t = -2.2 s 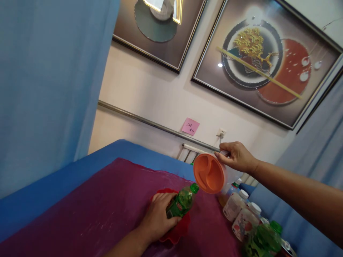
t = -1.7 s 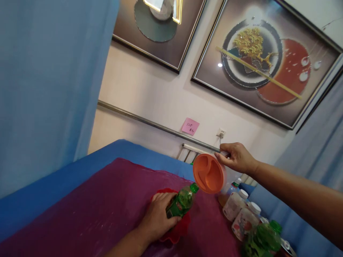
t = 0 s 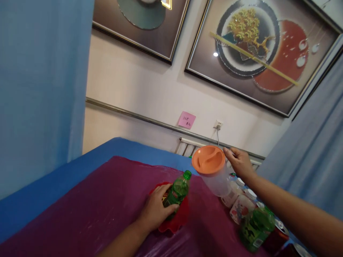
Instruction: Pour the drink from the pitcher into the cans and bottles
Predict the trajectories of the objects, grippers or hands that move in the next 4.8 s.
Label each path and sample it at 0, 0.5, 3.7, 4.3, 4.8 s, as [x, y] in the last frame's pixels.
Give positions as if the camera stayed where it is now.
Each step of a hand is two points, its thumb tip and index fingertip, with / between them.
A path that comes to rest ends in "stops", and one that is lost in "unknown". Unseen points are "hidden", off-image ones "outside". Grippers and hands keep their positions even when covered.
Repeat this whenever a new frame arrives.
clear plastic pitcher: [215, 177] [213, 187] stops
orange pitcher lid: [208, 160] [214, 169] stops
green plastic bottle: [177, 193] [170, 189] [278, 248] stops
left hand: [174, 208]/[175, 187] [174, 197]/[169, 180] [153, 173]/[151, 169] [176, 161]/[165, 143] [178, 161]/[164, 140]
right hand: [222, 150]/[232, 160] [230, 178]/[226, 189] outside [225, 201]/[244, 182] [211, 179]/[226, 166]

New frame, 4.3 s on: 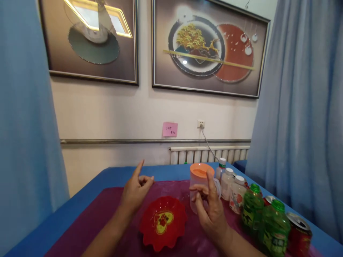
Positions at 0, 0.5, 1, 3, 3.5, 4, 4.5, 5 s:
left hand: [153, 177]/[142, 163] [157, 176]/[139, 161] [162, 177]/[142, 162] [147, 203]/[144, 193] [193, 182]/[194, 175] [208, 171]/[206, 170] [208, 170]/[204, 169] [207, 169]/[203, 169]
right hand: [202, 199]/[211, 176] [192, 182]/[203, 164] [190, 190]/[199, 168] [184, 241]/[176, 227] [217, 186]/[214, 185] [218, 185]/[209, 190] [217, 185]/[213, 195] [217, 185]/[212, 195]

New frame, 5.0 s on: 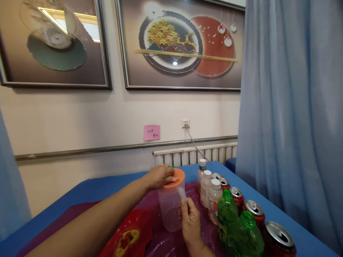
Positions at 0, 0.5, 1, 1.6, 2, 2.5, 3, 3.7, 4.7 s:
clear plastic pitcher: [171, 204] [171, 205] [171, 206] [171, 206] [171, 207] [171, 209] [171, 208] [172, 210] [170, 211]

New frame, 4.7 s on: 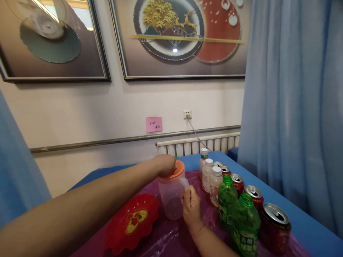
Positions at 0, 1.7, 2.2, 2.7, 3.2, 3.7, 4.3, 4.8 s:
orange pitcher lid: [175, 170] hidden outside [66, 254] stops
red scalloped plastic plate: [134, 221] [134, 221] [134, 221] [134, 221] [138, 221] [128, 210] [127, 170] [149, 158]

